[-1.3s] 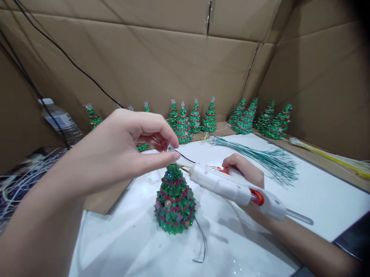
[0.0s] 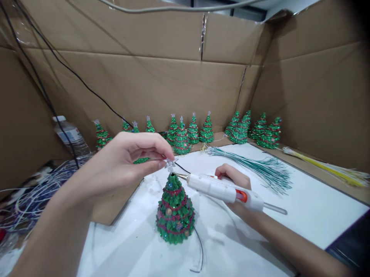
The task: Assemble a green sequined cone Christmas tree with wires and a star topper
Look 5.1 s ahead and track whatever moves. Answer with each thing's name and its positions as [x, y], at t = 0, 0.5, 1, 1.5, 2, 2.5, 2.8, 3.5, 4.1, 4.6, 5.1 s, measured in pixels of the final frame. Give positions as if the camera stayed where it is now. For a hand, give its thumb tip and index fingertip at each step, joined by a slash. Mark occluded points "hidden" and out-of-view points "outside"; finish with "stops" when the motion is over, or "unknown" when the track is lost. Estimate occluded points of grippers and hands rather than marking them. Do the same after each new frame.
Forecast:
white hot glue gun: [221, 190] [224, 182] [225, 180] [224, 186] [223, 176] [216, 157] [212, 149] [209, 148] [220, 167] [222, 177] [214, 155]
right hand: [215, 182]/[218, 181] [223, 168]/[229, 170] [227, 165]/[231, 166] [227, 159]/[234, 165] [232, 149]/[238, 155] [231, 149]/[235, 145] [220, 150]/[227, 146] [215, 154]/[219, 151] [223, 164]/[229, 164] [222, 162]/[228, 164] [217, 166]/[220, 165]

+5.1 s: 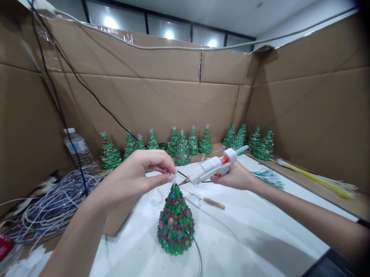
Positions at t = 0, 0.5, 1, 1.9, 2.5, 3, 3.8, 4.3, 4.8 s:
white hot glue gun: [212, 168] [216, 173] [212, 188] [207, 188] hidden hidden hidden hidden hidden
left hand: [174, 175]/[175, 180] [173, 178]/[176, 181] [174, 178]/[177, 180] [176, 180]/[178, 178] [176, 180]/[173, 180] [174, 180]/[170, 183] [175, 181]/[168, 186] stops
right hand: [214, 177]/[217, 177] [220, 176]/[225, 175] [227, 185]/[219, 180] [199, 164]/[199, 169] [176, 179]/[181, 181] [174, 179]/[182, 181] [174, 182]/[183, 183] stops

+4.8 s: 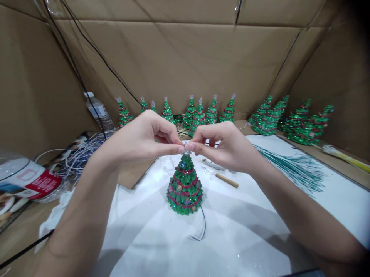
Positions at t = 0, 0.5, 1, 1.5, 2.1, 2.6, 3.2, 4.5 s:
left hand: [185, 151]/[177, 156] [187, 152]/[178, 157] [186, 153]/[178, 158] [187, 154]/[176, 160] [187, 154]/[180, 159] [187, 151]/[181, 155] [186, 152]/[178, 158] [186, 153]/[189, 148]
right hand: [186, 148]/[198, 154] [186, 150]/[199, 156] [186, 153]/[199, 156] [186, 154]/[199, 157] [186, 152]/[197, 157] [196, 149]/[193, 150] [191, 153]/[196, 155] [194, 153]/[200, 155]

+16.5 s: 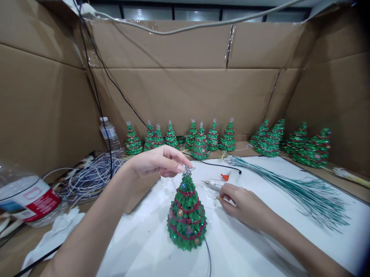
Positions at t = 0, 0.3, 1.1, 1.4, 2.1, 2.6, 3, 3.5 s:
wooden-handled awl: [227, 199] [224, 182] [229, 194] [225, 196] [224, 195] [223, 195] [223, 194] [222, 191]
right hand: [223, 198]/[223, 202] [225, 185]/[225, 185] [229, 201]/[230, 198] [226, 202]/[226, 197] [224, 200]/[224, 196] [224, 200]/[224, 196] [223, 200]/[223, 196] [225, 199]/[219, 191]

